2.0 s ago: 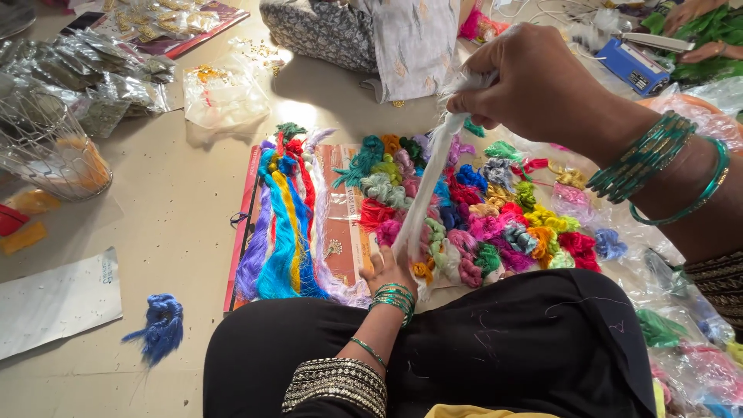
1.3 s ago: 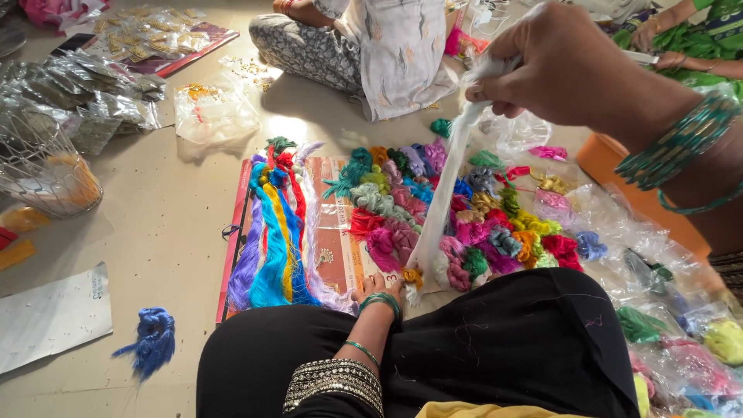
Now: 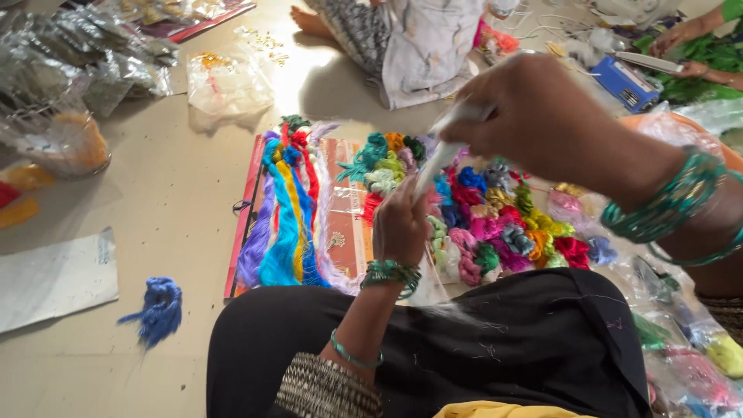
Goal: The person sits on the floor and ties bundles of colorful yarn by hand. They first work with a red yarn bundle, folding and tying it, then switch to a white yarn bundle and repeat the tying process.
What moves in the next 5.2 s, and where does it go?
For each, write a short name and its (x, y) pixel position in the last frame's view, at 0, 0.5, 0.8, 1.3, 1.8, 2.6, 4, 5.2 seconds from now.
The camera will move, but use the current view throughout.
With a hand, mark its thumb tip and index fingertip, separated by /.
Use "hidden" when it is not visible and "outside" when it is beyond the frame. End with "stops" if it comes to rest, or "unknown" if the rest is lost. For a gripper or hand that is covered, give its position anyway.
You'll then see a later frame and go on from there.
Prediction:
white yarn bundle: (432, 170) (460, 214) (485, 223) (457, 228) (469, 249) (420, 226) (437, 222) (457, 196)
left hand: (424, 191)/(422, 183) (406, 285)/(403, 260) (390, 241)/(381, 231) (462, 235)/(453, 152) (676, 349)/(699, 307) outside (443, 236)/(433, 193) (410, 277)/(399, 243)
right hand: (450, 138)/(458, 128) (497, 164)/(506, 162) (503, 169)/(512, 169) (463, 202)/(465, 203) (453, 221)/(451, 210) (423, 235)/(423, 228) (446, 208)/(441, 200) (489, 127)/(493, 115)

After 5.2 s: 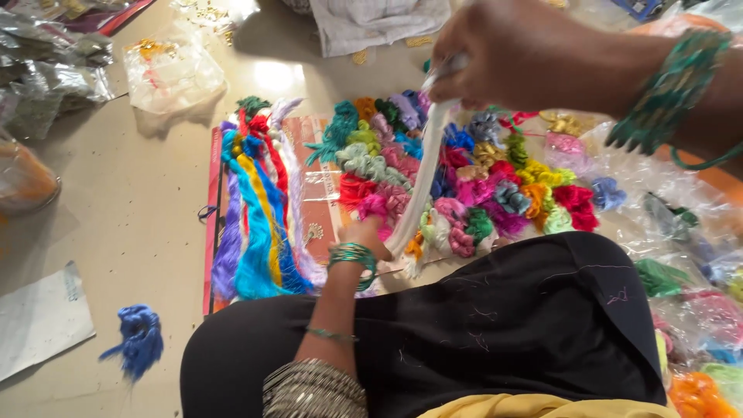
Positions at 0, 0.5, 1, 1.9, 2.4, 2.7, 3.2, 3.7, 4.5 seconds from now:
white yarn bundle: (425, 172) (389, 172) (391, 157) (450, 186) (438, 179) (432, 198) (425, 190) (435, 168) (448, 200)
left hand: (395, 260)/(378, 223) (409, 175)/(415, 176) (383, 177)/(377, 155) (423, 254)/(420, 256) (391, 222)/(378, 215) (399, 200)/(373, 146) (427, 193)/(430, 169) (389, 219)/(386, 217) (502, 227)/(448, 114)
right hand: (437, 96)/(442, 77) (375, 155)/(371, 140) (369, 138)/(368, 123) (471, 157)/(499, 139) (477, 130)/(516, 112) (451, 157)/(481, 135) (424, 198)/(444, 188) (488, 141)/(521, 122) (470, 185)/(499, 171)

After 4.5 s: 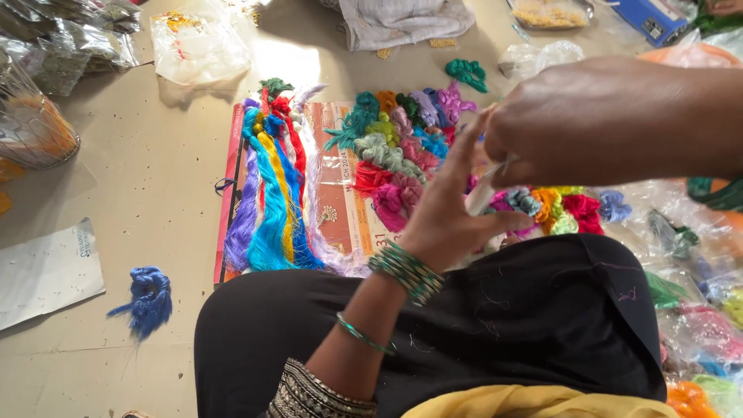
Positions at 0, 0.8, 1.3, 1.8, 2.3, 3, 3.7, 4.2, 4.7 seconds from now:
white yarn bundle: (482, 194) (449, 167) (453, 151) (494, 213) (489, 188) (513, 216) (517, 190) (421, 188) (418, 171)
left hand: (531, 225)/(491, 113) (436, 184)/(444, 205) (412, 201)/(415, 205) (433, 273)/(430, 259) (504, 218)/(496, 164) (438, 274)/(440, 260) (504, 196)/(510, 186) (416, 199)/(425, 213) (386, 200)/(389, 218)
right hand: (507, 181)/(534, 171) (513, 146)/(512, 134) (498, 124)/(498, 107) (539, 167)/(547, 161) (511, 179)/(530, 170) (575, 184)/(585, 175) (542, 182)/(561, 182) (481, 166)/(475, 161) (466, 151)/(456, 141)

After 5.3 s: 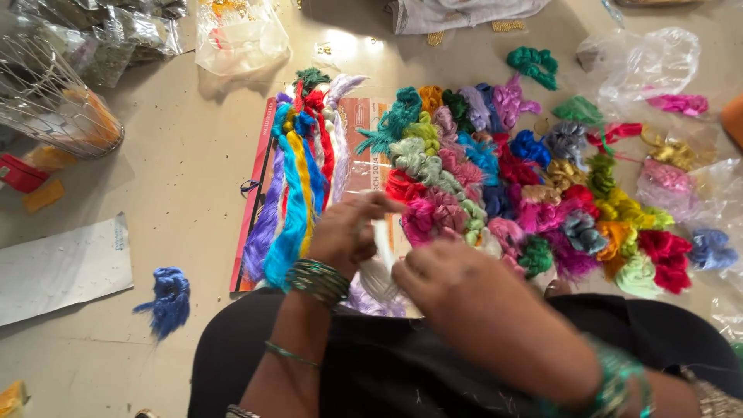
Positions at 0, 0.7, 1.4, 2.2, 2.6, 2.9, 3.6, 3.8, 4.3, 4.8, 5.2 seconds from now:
white yarn bundle: (378, 258) (435, 225) (421, 218) (412, 220) (418, 224) (411, 223) (425, 214) (421, 215) (434, 216) (409, 203) (424, 205)
left hand: (369, 216)/(387, 206) (433, 232)/(465, 245) (419, 230)/(442, 236) (418, 234)/(427, 250) (424, 230)/(430, 245) (419, 229)/(428, 233) (418, 223)/(418, 226) (418, 220)/(422, 225) (422, 221)/(429, 224) (417, 216)/(420, 208) (418, 218)/(421, 209)
right hand: (432, 291)/(415, 278) (441, 209)/(418, 197) (435, 238)/(413, 193) (425, 230)/(404, 207) (432, 226)/(409, 212) (422, 228)/(407, 224) (440, 199)/(427, 200) (439, 198)/(427, 198) (439, 201)/(425, 206) (443, 199)/(430, 196) (454, 193)/(440, 186)

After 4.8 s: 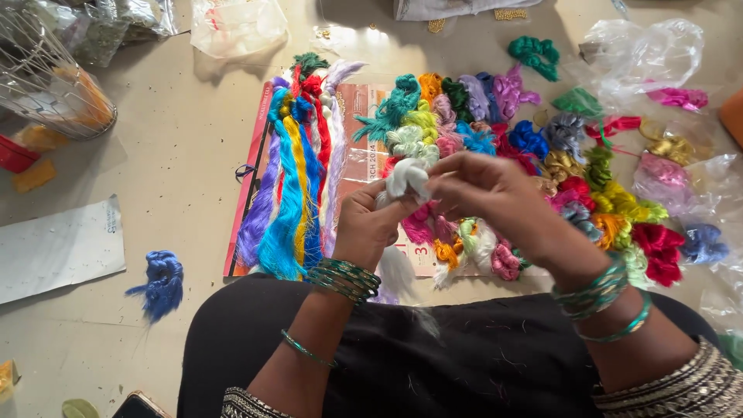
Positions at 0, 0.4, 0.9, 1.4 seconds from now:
white yarn bundle: (406, 186) (421, 187) (417, 183) (425, 183)
right hand: (440, 180)/(428, 178) (451, 174)/(437, 168) (456, 166)/(436, 163) (472, 159)/(461, 159)

